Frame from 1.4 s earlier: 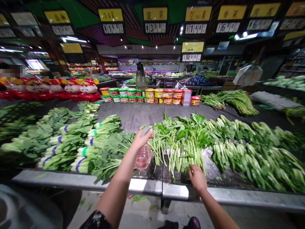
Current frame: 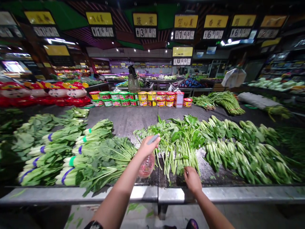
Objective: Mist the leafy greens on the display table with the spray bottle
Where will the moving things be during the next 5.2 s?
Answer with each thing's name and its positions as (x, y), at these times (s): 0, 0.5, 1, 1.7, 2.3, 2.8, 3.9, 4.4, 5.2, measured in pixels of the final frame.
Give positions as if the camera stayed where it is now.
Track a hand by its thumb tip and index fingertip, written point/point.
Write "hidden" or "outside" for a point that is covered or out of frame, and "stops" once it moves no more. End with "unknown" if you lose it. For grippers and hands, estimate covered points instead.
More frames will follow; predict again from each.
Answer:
pink spray bottle with grey trigger: (147, 162) (153, 163) (153, 163) (150, 185) (148, 190) (142, 199) (149, 199) (173, 184) (197, 177)
left hand: (160, 138)/(159, 145) (166, 139)/(164, 146) (161, 140)/(162, 142) (164, 155)/(164, 161) (162, 162)/(162, 168) (157, 168)/(158, 175) (164, 172)/(164, 178) (182, 161)/(183, 163) (202, 150)/(197, 147)
right hand: (186, 171)/(184, 170) (187, 170)/(184, 170) (186, 171)/(183, 170) (207, 170)/(205, 167) (208, 173)/(206, 172) (208, 173)/(207, 174) (208, 173)/(205, 171) (208, 173)/(203, 169) (228, 163)/(225, 160)

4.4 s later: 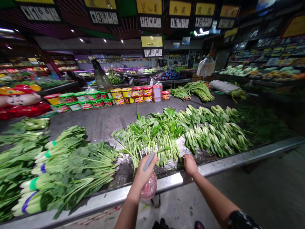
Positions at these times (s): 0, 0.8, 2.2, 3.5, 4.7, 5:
pink spray bottle with grey trigger: (149, 183) (171, 170) (184, 155) (208, 167) (210, 175) (214, 178)
left hand: (157, 157)/(159, 159) (174, 143)/(171, 140) (186, 129)/(185, 136) (205, 141)/(200, 142) (209, 149)/(207, 151) (213, 150)/(213, 157)
right hand: (187, 160)/(183, 158) (203, 147)/(200, 145) (207, 146)/(204, 145) (207, 146)/(203, 144) (221, 145)/(219, 142) (222, 145)/(220, 142)

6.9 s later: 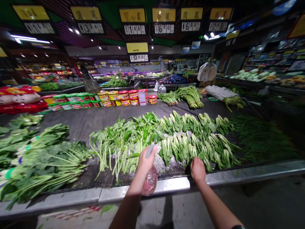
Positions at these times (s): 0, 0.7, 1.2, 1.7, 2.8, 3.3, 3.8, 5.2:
pink spray bottle with grey trigger: (150, 177) (156, 172) (162, 171) (160, 171) (162, 155) (179, 158) (197, 153) (220, 150)
left hand: (156, 148)/(157, 152) (163, 142)/(163, 150) (170, 142)/(170, 149) (168, 145)/(169, 150) (174, 136)/(174, 142) (189, 135)/(188, 142) (203, 132)/(201, 138) (223, 130)/(220, 136)
right hand: (194, 161)/(193, 159) (194, 161)/(192, 158) (194, 161)/(192, 158) (194, 161)/(192, 157) (193, 160)/(191, 154) (216, 152)/(214, 147) (229, 151)/(227, 145) (239, 147)/(237, 146)

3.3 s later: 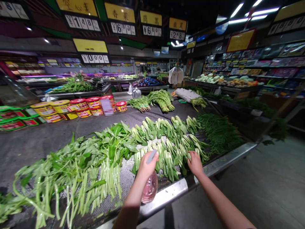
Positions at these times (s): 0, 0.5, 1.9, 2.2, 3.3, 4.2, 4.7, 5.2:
pink spray bottle with grey trigger: (150, 184) (169, 172) (190, 162) (195, 158) (196, 152) (195, 171) (192, 178) (191, 190)
left hand: (159, 152)/(159, 160) (173, 145)/(172, 152) (191, 139)/(190, 145) (197, 136)/(195, 142) (201, 131)/(198, 138) (197, 146)/(197, 153) (194, 153)/(194, 160) (195, 161)/(193, 171)
right hand: (190, 158)/(188, 152) (200, 153)/(198, 148) (207, 147)/(206, 145) (209, 147)/(207, 146) (209, 146)/(207, 145) (210, 148)/(208, 146) stops

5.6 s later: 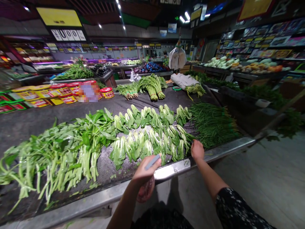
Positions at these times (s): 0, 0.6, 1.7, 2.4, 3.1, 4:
pink spray bottle with grey trigger: (146, 186) (142, 183) (128, 187) (104, 197) (75, 217) (73, 219)
left hand: (161, 158)/(161, 166) (153, 155)/(154, 160) (136, 154)/(138, 160) (121, 161)/(124, 167) (103, 180)/(106, 187) (103, 180)/(104, 188)
right hand: (194, 144)/(194, 141) (194, 144)/(194, 141) (187, 143)/(186, 140) (174, 149)/(173, 145) (168, 156)/(168, 152) (161, 163)/(162, 162)

